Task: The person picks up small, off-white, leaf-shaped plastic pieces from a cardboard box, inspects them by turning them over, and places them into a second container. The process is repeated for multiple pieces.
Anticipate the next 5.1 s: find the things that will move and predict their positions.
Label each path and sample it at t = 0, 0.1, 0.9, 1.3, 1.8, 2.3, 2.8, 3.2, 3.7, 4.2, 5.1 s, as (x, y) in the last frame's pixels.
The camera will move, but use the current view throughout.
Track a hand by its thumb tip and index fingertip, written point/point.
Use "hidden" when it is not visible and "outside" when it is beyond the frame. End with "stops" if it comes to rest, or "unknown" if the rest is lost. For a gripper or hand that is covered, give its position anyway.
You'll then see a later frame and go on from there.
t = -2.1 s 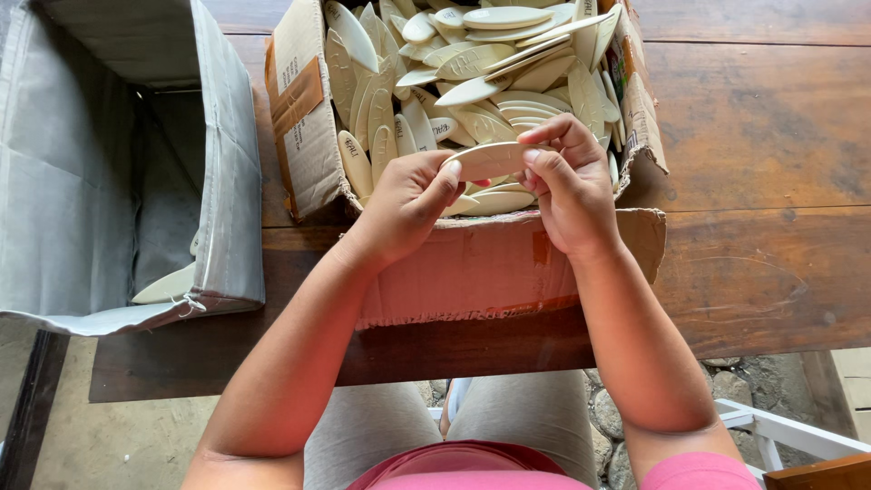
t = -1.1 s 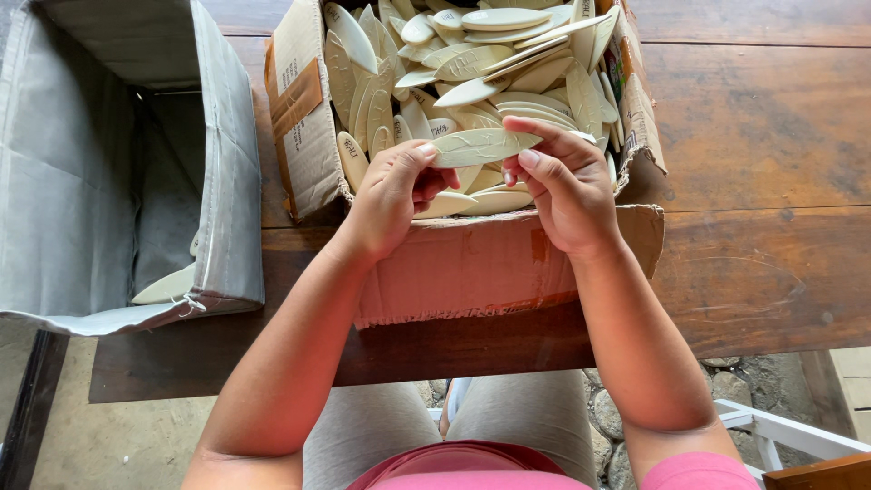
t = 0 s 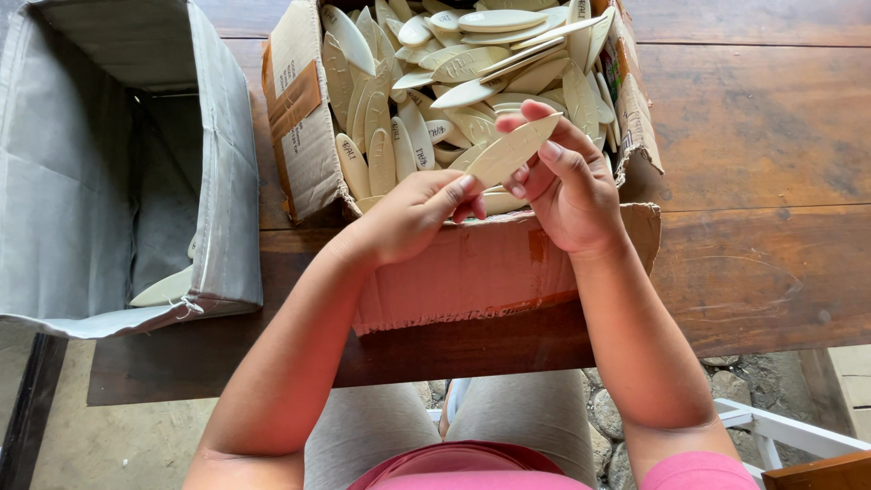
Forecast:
off-white leaf-shaped plastic piece: (510, 152) (513, 154) (514, 158) (512, 157) (508, 153) (508, 153) (511, 155) (511, 155) (513, 157) (510, 151) (466, 196)
left hand: (471, 178)/(480, 216) (476, 183)/(483, 223) (474, 185)/(466, 225) (470, 181)/(465, 221) (470, 178)/(463, 221) (469, 177)/(457, 221) (474, 185)/(458, 227) (472, 179)/(456, 222) (476, 186)/(460, 228) (471, 177)/(456, 219) (467, 175)/(468, 167)
right hand: (548, 151)/(532, 108) (550, 151)/(533, 112) (558, 151)/(537, 117) (572, 137)/(535, 109) (553, 143)/(532, 107) (560, 139)/(527, 102) (554, 143)/(530, 114) (562, 138)/(528, 101) (554, 140)/(526, 114) (558, 129)/(535, 98) (488, 172)/(486, 164)

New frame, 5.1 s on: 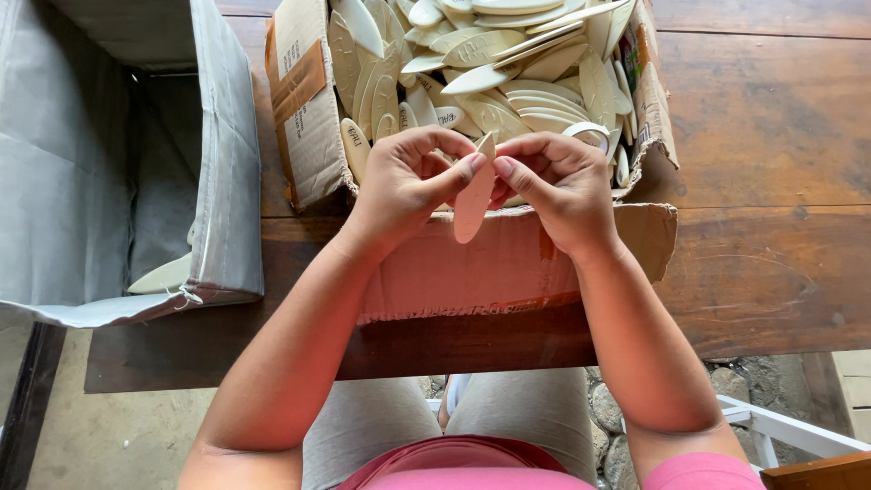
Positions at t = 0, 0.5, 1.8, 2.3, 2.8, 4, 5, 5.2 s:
off-white leaf-shaped plastic piece: (475, 188) (464, 193) (465, 208) (459, 201) (459, 203) (458, 204) (463, 202) (480, 155)
right hand: (498, 164)/(497, 154) (503, 161)/(498, 160) (501, 163)/(499, 164) (497, 163)/(497, 146) (496, 168)/(499, 152) (495, 166)/(496, 151) (484, 170)/(488, 150) (514, 143)/(515, 136)

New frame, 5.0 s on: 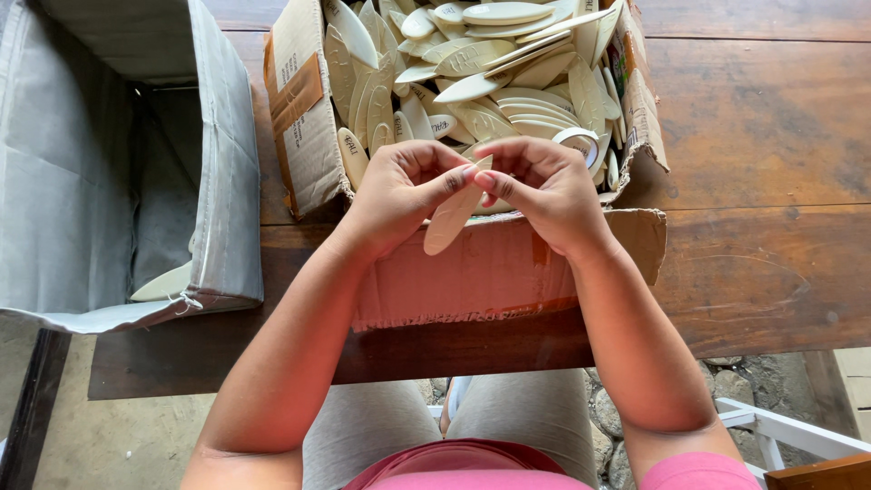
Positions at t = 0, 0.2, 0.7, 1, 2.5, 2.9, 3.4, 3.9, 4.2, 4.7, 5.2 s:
off-white leaf-shaped plastic piece: (457, 207) (473, 161) (467, 156) (470, 158) (473, 155) (470, 162) (478, 154) (484, 151) (481, 149) (484, 149) (490, 145)
left hand: (474, 171)/(477, 168) (469, 156)/(481, 161) (460, 151)/(472, 150) (464, 151)/(474, 148) (448, 143)/(458, 169) (464, 157)/(468, 172) (454, 142)/(465, 170) (443, 145)/(457, 180) (440, 141)/(455, 177) (442, 142)/(452, 184) (447, 154)/(447, 186)
right hand: (477, 176)/(480, 156) (505, 148)/(507, 142) (539, 127)/(512, 136) (500, 152)/(491, 155) (515, 138)/(500, 153) (494, 157)/(492, 161) (497, 154)/(492, 141) (499, 158)/(499, 137) (505, 151)/(497, 134) (511, 144)/(503, 136) (519, 139)/(509, 131)

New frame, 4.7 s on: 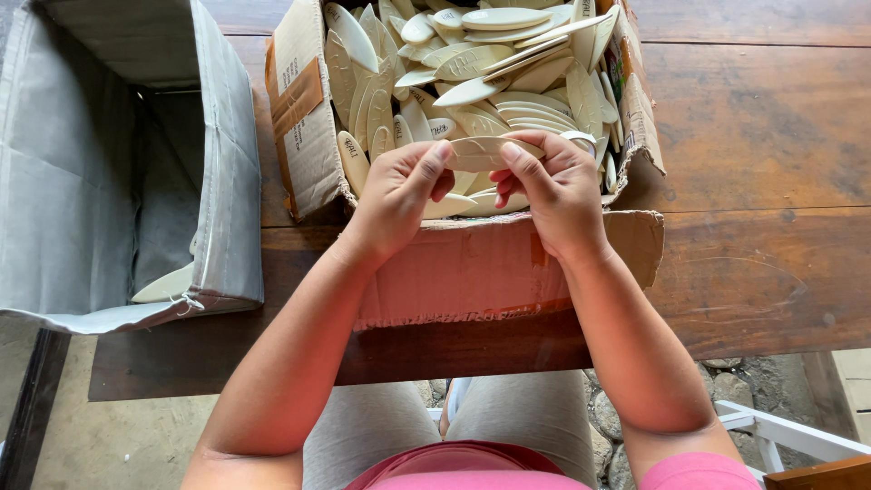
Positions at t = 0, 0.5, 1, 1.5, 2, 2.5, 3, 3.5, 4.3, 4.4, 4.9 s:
off-white leaf-shaped plastic piece: (483, 152) (489, 149) (487, 152) (472, 165) (470, 175) (497, 146) (468, 157) (489, 156) (451, 117) (393, 115) (125, 198)
left hand: (441, 146)/(451, 187) (446, 157)/(446, 189) (425, 152)/(451, 179) (466, 152)/(453, 191) (469, 162)/(466, 190) (441, 166)/(477, 181) (459, 144)/(468, 170) (464, 159)/(475, 153) (416, 124)/(432, 112) (370, 120)/(378, 95) (78, 211)/(80, 189)
right hand: (509, 147)/(502, 139) (518, 142)/(508, 134) (513, 144)/(503, 138) (491, 162)/(487, 151) (501, 150)/(484, 161) (533, 132)/(512, 135) (496, 162)/(491, 147) (509, 148)/(506, 127) (630, 118)/(607, 137) (558, 118)/(550, 146) (446, 199)/(458, 204)

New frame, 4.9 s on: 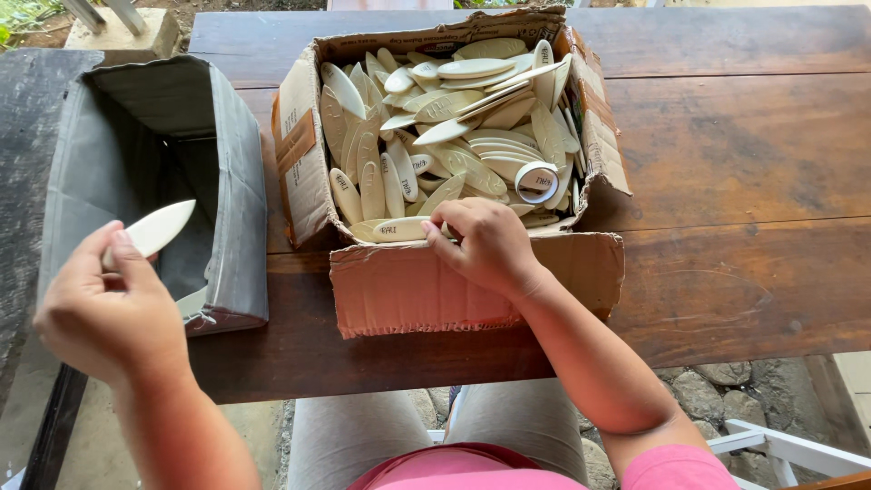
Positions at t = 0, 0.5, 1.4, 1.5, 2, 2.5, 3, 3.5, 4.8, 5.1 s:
off-white leaf-shaped plastic piece: (151, 233) (172, 242) (209, 259) stops
small white tape roll: (536, 181) (532, 180) (495, 107) (489, 110) (474, 137) (487, 138) (529, 159) (539, 157) (559, 216) (559, 216)
cardboard box of plastic pieces: (449, 161) (449, 161) (453, 160) (445, 179) stops
left hand: (114, 245)/(116, 226) (234, 248)/(245, 237) (431, 249)/(420, 242) (427, 229)/(421, 225) (450, 141)/(452, 127) (436, 148)/(443, 129) (404, 183)/(384, 139) (411, 198)/(411, 176) (398, 158)/(385, 137) (380, 150)/(378, 132)
right hand: (427, 226)/(439, 229) (527, 170)/(535, 177) (494, 139)/(496, 142) (485, 143)/(493, 141) (486, 170)/(489, 163) (505, 164)/(506, 169) (538, 181)/(517, 124) (537, 164)/(542, 106) (403, 199)/(436, 161) (454, 181)/(443, 163)

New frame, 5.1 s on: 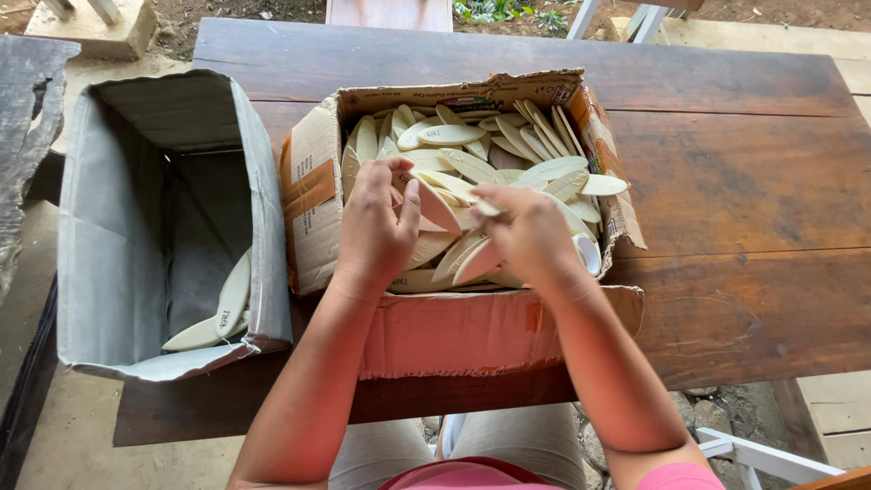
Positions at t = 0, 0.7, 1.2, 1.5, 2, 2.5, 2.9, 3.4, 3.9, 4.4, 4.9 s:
off-white leaf-shaped plastic piece: (433, 204) (436, 160) (450, 167) (447, 194) (451, 201) stops
off-white embossed leaf-shaped plastic piece: (470, 197) (542, 173) (508, 210) (520, 212) (493, 229) (495, 231) (500, 234) (506, 228) (506, 233) (504, 231) (462, 230)
left hand: (412, 184)/(409, 166) (403, 176)/(404, 162) (431, 201)/(429, 189) (451, 217)/(444, 192) (444, 226)/(480, 228) (445, 244)/(488, 263) (471, 247)/(475, 280) (465, 265)/(487, 275) (456, 258)/(489, 280) (472, 263)/(490, 272) (439, 220)/(456, 216)
right hand: (480, 215)/(470, 197) (574, 154)/(552, 150) (511, 217)/(522, 230) (532, 216)/(545, 232) (508, 222)/(516, 241) (509, 219)/(520, 234) (509, 219)/(521, 240) (519, 211)/(527, 231) (518, 213)/(531, 232) (521, 211)/(533, 233) (466, 264)/(478, 259)

